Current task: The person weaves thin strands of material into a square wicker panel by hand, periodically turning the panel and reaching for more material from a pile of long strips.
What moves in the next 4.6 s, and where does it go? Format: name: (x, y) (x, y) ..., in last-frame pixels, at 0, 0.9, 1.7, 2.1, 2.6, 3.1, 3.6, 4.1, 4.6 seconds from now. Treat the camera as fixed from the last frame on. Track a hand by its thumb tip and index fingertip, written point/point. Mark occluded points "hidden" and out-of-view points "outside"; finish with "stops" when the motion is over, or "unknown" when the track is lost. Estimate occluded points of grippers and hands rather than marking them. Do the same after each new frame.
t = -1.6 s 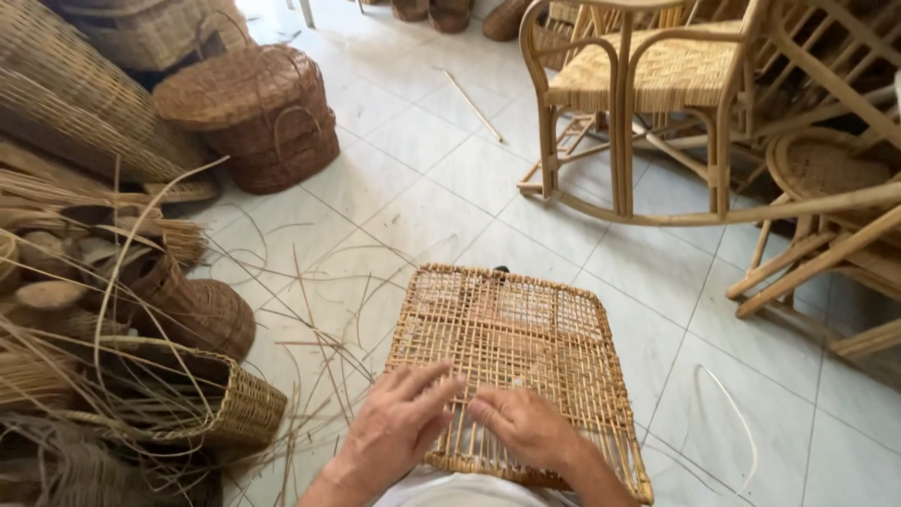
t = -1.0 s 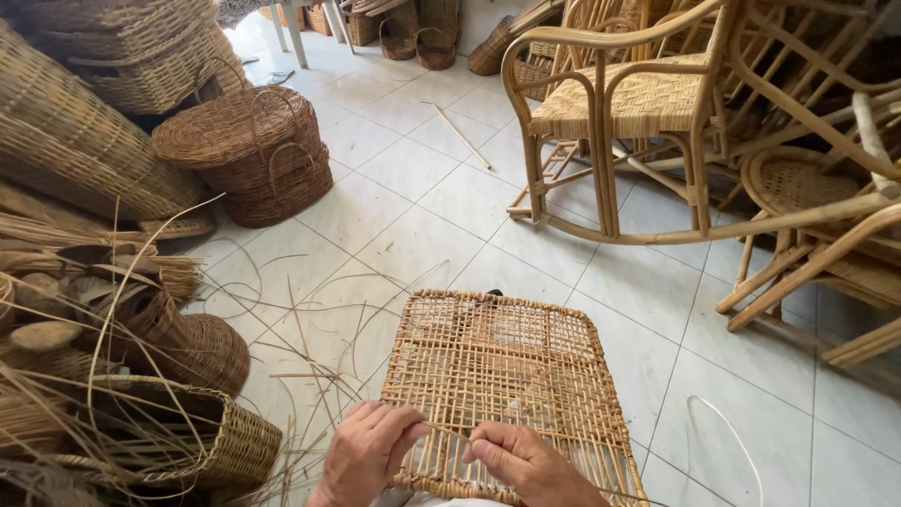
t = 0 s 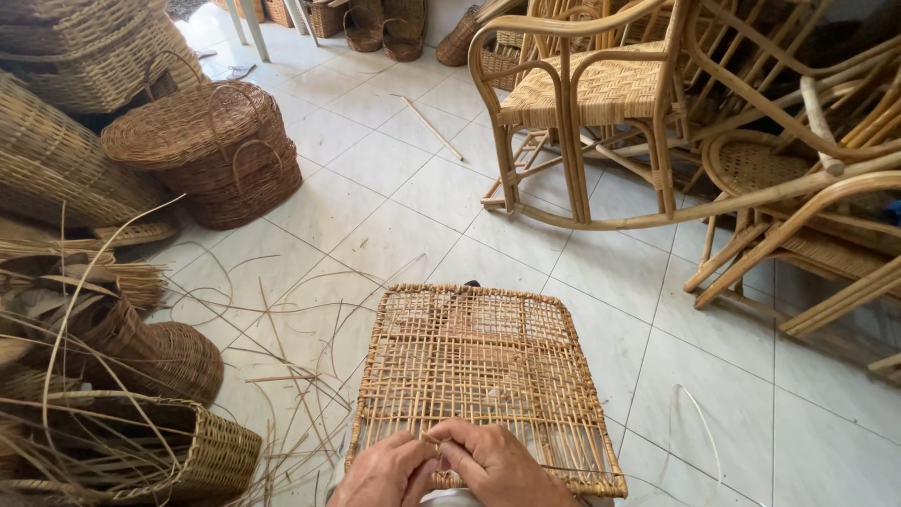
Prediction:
thin weaving strand: (580, 472) (607, 473) (611, 474) (603, 471) (607, 470) (606, 467) (604, 467) (599, 474) (593, 465)
left hand: (437, 461)/(436, 462) (432, 455)/(435, 436) (437, 464)/(436, 440) (433, 468)/(434, 450) (428, 462)/(429, 444) (411, 457)/(427, 441) (411, 461)/(425, 438) (379, 437)/(388, 409) (365, 417)/(371, 417)
right hand: (437, 449)/(423, 452) (432, 456)/(416, 461) (434, 460)/(414, 463) (440, 463)/(423, 472) (433, 452)/(438, 466) (430, 453)/(433, 466) (433, 458)/(436, 470) (455, 444)/(446, 446) (468, 424)/(456, 424)

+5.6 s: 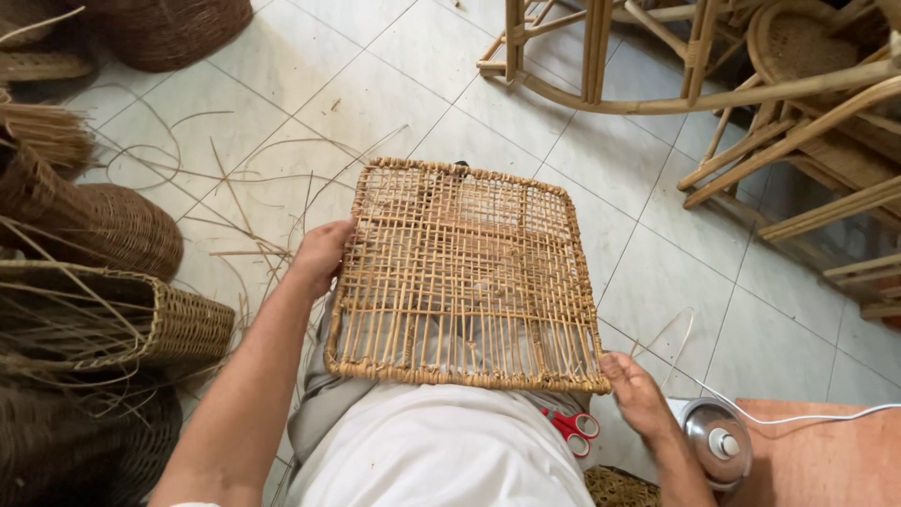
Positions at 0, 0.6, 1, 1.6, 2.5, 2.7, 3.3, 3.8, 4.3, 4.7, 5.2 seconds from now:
square wicker panel: (467, 273) (447, 248) (433, 279) (444, 269) (491, 229) (481, 268) (463, 283) (429, 295) (455, 285) (460, 277) (448, 284)
thin weaving strand: (648, 346) (579, 359) (568, 343) (569, 351) (611, 145) (600, 167) (574, 220) (670, 352) (674, 368) (671, 363) (656, 371)
left hand: (352, 217)/(363, 229) (333, 297)/(332, 283) (357, 333)/(347, 333) (347, 360)/(363, 349) (419, 280)/(432, 256) (432, 374)/(439, 312) (426, 355)/(458, 338) (300, 312)/(333, 273) (343, 218)/(368, 190) (372, 249)/(342, 243) (365, 197)/(358, 192)
right hand: (606, 355)/(601, 358) (624, 191)/(590, 198) (562, 238)/(573, 231) (544, 271)/(589, 241) (584, 157)/(604, 166) (554, 172)/(571, 185) (561, 234)/(568, 241) (551, 286)/(557, 295) (565, 329)/(555, 336) (569, 304)/(556, 327) (539, 342)/(540, 349)

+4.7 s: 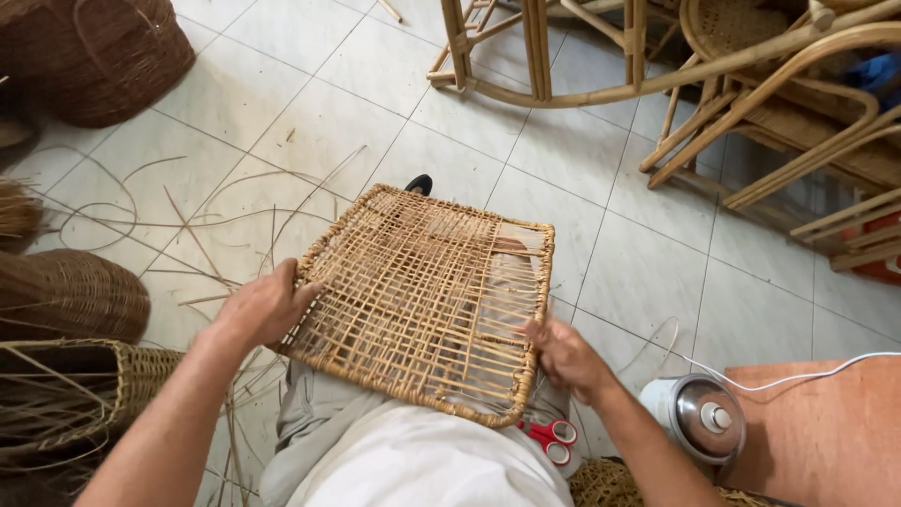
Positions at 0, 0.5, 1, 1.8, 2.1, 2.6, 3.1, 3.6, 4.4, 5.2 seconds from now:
square wicker panel: (420, 299) (407, 307) (406, 316) (399, 307) (401, 306) (392, 311) (394, 312) (399, 311) (407, 305) (405, 306)
thin weaving strand: (633, 355) (618, 367) (615, 335) (545, 328) (546, 329) (544, 331) (578, 336) (567, 332) (585, 332) (585, 333)
left hand: (326, 284)/(297, 280) (312, 232)/(306, 227) (276, 237)/(264, 213) (252, 249)/(258, 242) (256, 245)/(257, 243) (314, 368)/(317, 345) (321, 382)/(317, 364) (336, 377)/(333, 373) (367, 332)/(364, 350) (338, 339)/(340, 332)
right hand: (527, 311)/(520, 335) (502, 353)/(504, 360) (523, 358)/(509, 364) (378, 329)/(385, 335) (376, 331)/(379, 335) (379, 328)/(371, 331) (377, 351)/(392, 354) (381, 344)/(390, 348) (395, 334)/(393, 336) (397, 339)/(397, 340)

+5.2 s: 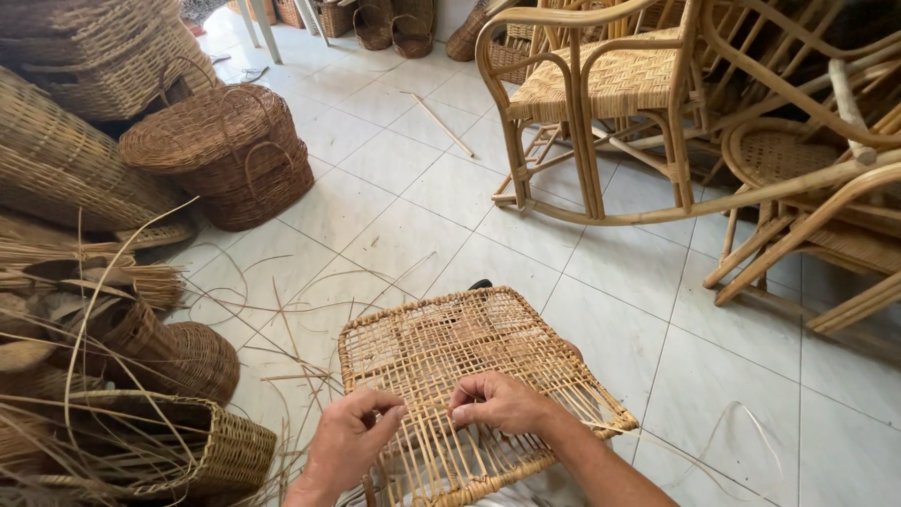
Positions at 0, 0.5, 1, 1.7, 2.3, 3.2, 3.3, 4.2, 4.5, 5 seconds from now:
thin weaving strand: (633, 431) (631, 428) (636, 426) (633, 426) (628, 425) (626, 426) (626, 425) (612, 418) stops
left hand: (405, 410)/(407, 405) (444, 409)/(434, 429) (452, 439)/(433, 447) (458, 421)/(444, 440) (453, 434)/(447, 435) (444, 438)/(442, 436) (447, 442)/(438, 441) (450, 441)/(450, 443) (449, 450)/(447, 445) (449, 444)/(446, 435)
right hand: (455, 417)/(455, 418) (454, 418)/(452, 421) (460, 419)/(456, 420) (459, 431)/(452, 417) (456, 421)/(464, 429) (450, 429)/(453, 422) (450, 432)/(450, 426) (454, 443)/(454, 427) (454, 441)/(454, 427) (461, 445)/(458, 437)

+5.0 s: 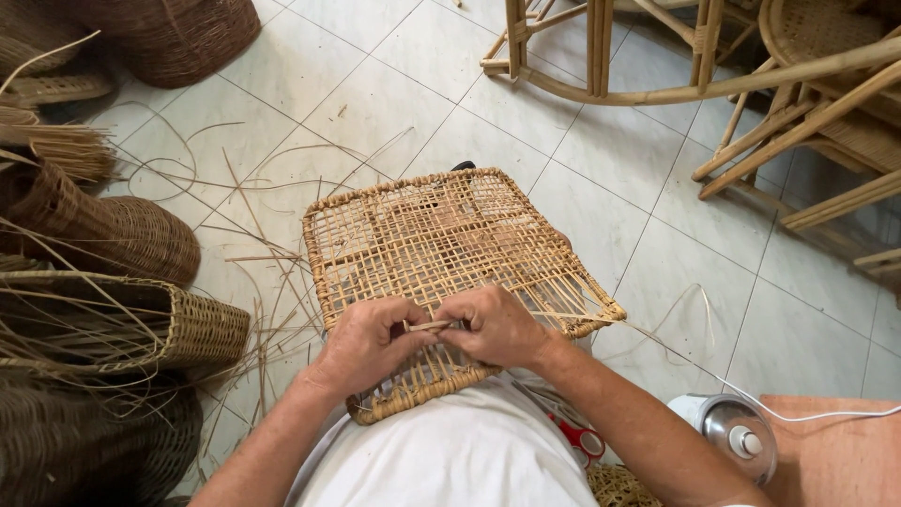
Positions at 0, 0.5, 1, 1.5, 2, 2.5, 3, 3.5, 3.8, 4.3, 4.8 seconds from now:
thin weaving strand: (612, 320) (616, 319) (617, 321) (618, 321) (623, 318) (590, 281) (594, 297) stops
left hand: (430, 339)/(426, 330) (431, 315)/(428, 314) (430, 328)/(421, 318) (425, 331)/(413, 322) (429, 335)/(423, 332) (432, 326)/(424, 330) (430, 326)/(418, 336) (430, 343)/(420, 351) (429, 342)/(420, 350) (395, 337)/(391, 352) (450, 330)/(445, 321)

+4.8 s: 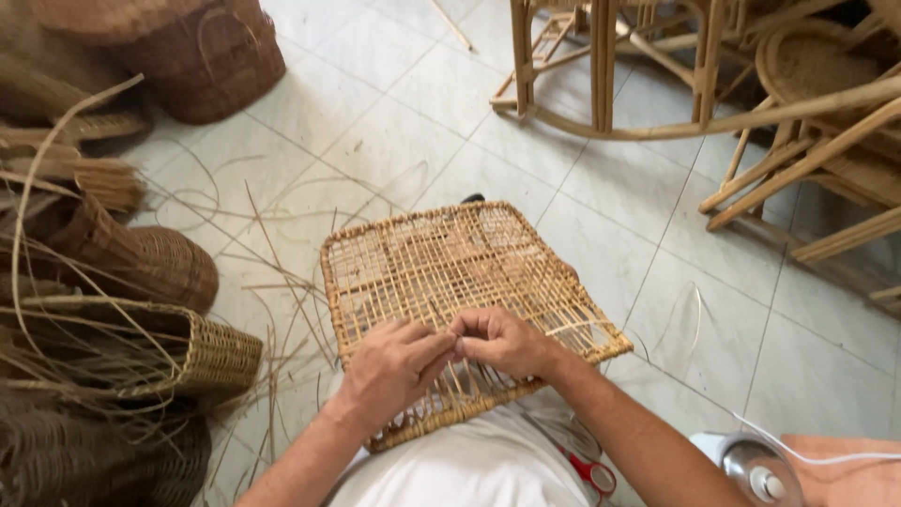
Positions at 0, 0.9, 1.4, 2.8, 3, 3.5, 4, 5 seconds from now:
thin weaving strand: (598, 323) (600, 326) (646, 341) (637, 412) (476, 355) (632, 389) (672, 418) (652, 398)
left hand: (457, 355)/(452, 346) (427, 363)/(444, 348) (467, 353)/(476, 345) (467, 372)/(465, 337) (472, 362)/(469, 355) (457, 341)/(449, 350) (474, 336)/(474, 331) (474, 340)/(481, 336)
right hand: (455, 348)/(451, 354) (447, 341)/(436, 345) (527, 358)/(503, 340) (491, 358)/(474, 367) (470, 369)/(475, 384) (487, 357)/(479, 343) (522, 367)/(495, 343) (513, 360)/(493, 337)

